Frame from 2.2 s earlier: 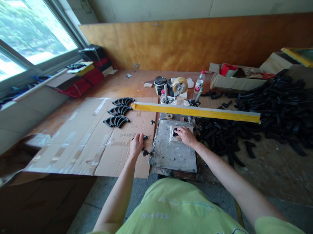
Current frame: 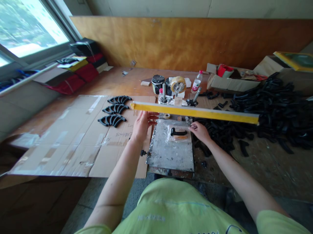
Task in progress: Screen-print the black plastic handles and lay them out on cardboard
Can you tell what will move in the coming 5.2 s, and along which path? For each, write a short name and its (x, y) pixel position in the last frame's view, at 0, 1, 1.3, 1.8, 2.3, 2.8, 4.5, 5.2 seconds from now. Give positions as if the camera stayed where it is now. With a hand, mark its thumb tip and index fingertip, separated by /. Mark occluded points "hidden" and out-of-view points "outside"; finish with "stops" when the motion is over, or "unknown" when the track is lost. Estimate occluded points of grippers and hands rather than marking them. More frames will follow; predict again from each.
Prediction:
screen-printing frame with yellow edge: (191, 112) (194, 110) (194, 110) (176, 144) (175, 143) (173, 147) (201, 108) (181, 139)
small wooden squeegee: (179, 101) (179, 101) (179, 101) (179, 101) (175, 133) (179, 125) (170, 106) (170, 106)
black plastic handle: (178, 133) (128, 144) stops
black plastic handle: hidden (197, 136) (176, 132) hidden hidden hidden (122, 149) (123, 149)
left hand: (146, 109)/(153, 109) (133, 141)/(131, 146) (139, 114)/(144, 116) (153, 139)/(153, 134) (155, 142)/(153, 137) (155, 142)/(153, 136) (127, 146)/(129, 154) (147, 126)/(155, 127)
right hand: (192, 126)/(192, 124) (192, 136)/(194, 137) (178, 135)/(174, 133) (192, 118)/(192, 110) (181, 134)/(177, 135) (176, 129)/(173, 125) (191, 135)/(191, 131) (201, 122)/(198, 117)

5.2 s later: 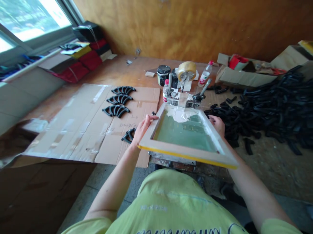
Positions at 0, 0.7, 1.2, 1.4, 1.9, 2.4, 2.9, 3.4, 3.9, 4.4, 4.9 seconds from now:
screen-printing frame with yellow edge: (184, 133) (178, 137) (179, 138) (180, 138) (199, 101) stops
small wooden squeegee: (182, 100) (180, 127) (179, 121) (182, 104) (184, 94) stops
black plastic handle: (134, 132) (134, 132) (134, 132) (134, 132) (134, 132) (134, 132) (126, 129) (131, 128) (117, 123) (116, 121) (119, 123)
black plastic handle: (130, 135) (130, 135) (130, 135) (130, 135) (130, 135) (130, 135) (131, 132) (133, 131) (115, 125) (112, 121) (115, 123)
black plastic handle: (128, 136) (128, 136) (128, 136) (128, 136) (128, 136) (128, 136) (128, 136) (129, 135) (110, 126) (107, 121) (110, 123)
black plastic handle: (125, 139) (125, 139) (125, 139) (125, 139) (125, 139) (125, 139) (125, 139) (121, 138) (102, 126) (100, 121) (105, 124)
black plastic handle: hidden hidden hidden hidden (181, 126) (126, 148) (117, 146) (113, 143) (94, 128) (93, 123) (99, 127)
left hand: (151, 117)/(159, 119) (157, 135)/(156, 131) (158, 134)/(156, 129) (154, 126)/(156, 124) (152, 104)/(157, 105) (128, 144)/(134, 150) (123, 146)/(125, 151) (128, 142)/(128, 140) (110, 130)/(110, 130) (106, 127)/(105, 125) unknown
right hand: (207, 117)/(204, 112) (184, 129)/(180, 130) (181, 124)/(178, 119) (185, 105)/(184, 95) (187, 128)/(186, 125) (141, 142)/(141, 139) (135, 137)/(139, 134) (137, 136)/(140, 135) (116, 132)/(119, 130) (109, 131)/(114, 124) (213, 135)/(209, 130)

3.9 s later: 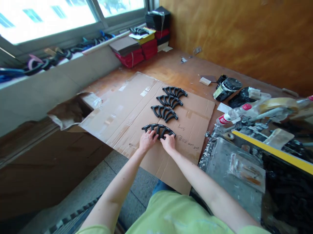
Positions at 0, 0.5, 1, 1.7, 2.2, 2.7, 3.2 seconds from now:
screen-printing frame with yellow edge: (274, 150) (274, 150) (274, 150) (274, 150) (273, 158) (224, 175) (220, 170)
small wooden squeegee: (282, 140) (282, 140) (282, 140) (282, 140) (282, 140) (282, 140) (258, 168)
black plastic handle: (153, 129) (152, 123) (156, 128) stops
black plastic handle: (147, 130) (146, 123) (150, 129) stops
black plastic handle: hidden hidden outside (248, 170) (241, 167) hidden hidden
left hand: (158, 136)/(156, 134) (154, 129)/(152, 125) unknown
right hand: (162, 139)/(164, 137) (157, 136)/(161, 129) (304, 211)/(292, 197) (256, 181)/(254, 171) (246, 173)/(240, 167) (298, 170)/(299, 158) (263, 171)/(259, 170)

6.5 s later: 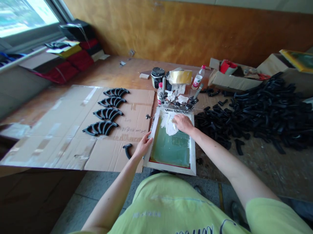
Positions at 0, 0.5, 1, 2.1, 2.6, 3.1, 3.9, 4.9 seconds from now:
screen-printing frame with yellow edge: (172, 140) (172, 140) (182, 129) (189, 110) (189, 110) (177, 141) (173, 141) (187, 111)
small wooden squeegee: (175, 122) (174, 132) (182, 102) (182, 102) (182, 102) (182, 102) (176, 130) (183, 101)
black plastic handle: hidden hidden hidden (211, 130) (174, 130) hidden hidden (176, 130)
left hand: (153, 138)/(151, 133) (153, 138)/(151, 133) (145, 114)/(151, 115) (125, 156)/(124, 166) (141, 110)/(142, 110) (147, 126)/(152, 127) (152, 138)/(151, 134) (153, 113)/(156, 113)
right hand: (176, 123)/(174, 123) (177, 132)/(173, 132) (198, 107)/(196, 104) (207, 136)/(207, 133) (176, 133)/(173, 134) (198, 119)/(195, 115) (177, 129)/(176, 131) (180, 131)/(180, 128)

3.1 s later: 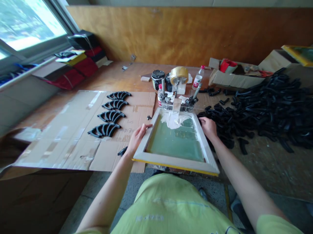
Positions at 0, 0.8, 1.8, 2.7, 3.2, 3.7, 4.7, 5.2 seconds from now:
screen-printing frame with yellow edge: (176, 138) (173, 140) (185, 109) (185, 109) (185, 109) (177, 137) (173, 140) (178, 132)
small wooden squeegee: (177, 105) (174, 128) (180, 100) (180, 100) (180, 100) (180, 100) (173, 128) (176, 98)
black plastic handle: hidden hidden (176, 129) (119, 156) stops
black plastic handle: hidden hidden hidden (215, 133) (176, 129) hidden hidden hidden
left hand: (147, 125)/(152, 126) (153, 138)/(153, 134) (152, 112)/(156, 113) (124, 154)/(123, 164) (143, 113)/(146, 117) (144, 123)/(151, 123) (153, 139)/(153, 134) (143, 117)/(150, 119)
right hand: (198, 118)/(195, 114) (178, 129)/(176, 130) (181, 131)/(181, 128) (210, 136)/(212, 132) (178, 130)/(178, 126) (198, 120)/(194, 119) (177, 130)/(173, 131) (192, 104)/(191, 100)

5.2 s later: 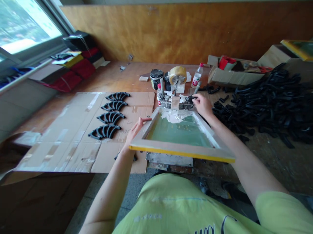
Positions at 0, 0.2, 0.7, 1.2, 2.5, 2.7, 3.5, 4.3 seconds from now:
screen-printing frame with yellow edge: (179, 132) (188, 106) (180, 107) (180, 107) (174, 140) (174, 140) (176, 141) (179, 108)
small wooden squeegee: (176, 103) (176, 103) (176, 103) (176, 103) (174, 116) (175, 128) (177, 106) (179, 98)
black plastic handle: hidden (177, 129) (147, 148) (118, 162) stops
left hand: (143, 119)/(150, 120) (141, 102)/(150, 104) (147, 147)/(152, 151) (121, 160)/(125, 169) (154, 139)/(152, 134) (154, 139)/(152, 134) (149, 130)/(151, 128) (152, 147)/(155, 150)
right hand: (192, 103)/(191, 99) (191, 121)/(191, 118) (177, 144)/(171, 144) (200, 140)/(196, 138) (174, 117)/(174, 116) (179, 128)/(176, 129) (180, 107)/(180, 96) (173, 145)/(169, 145)

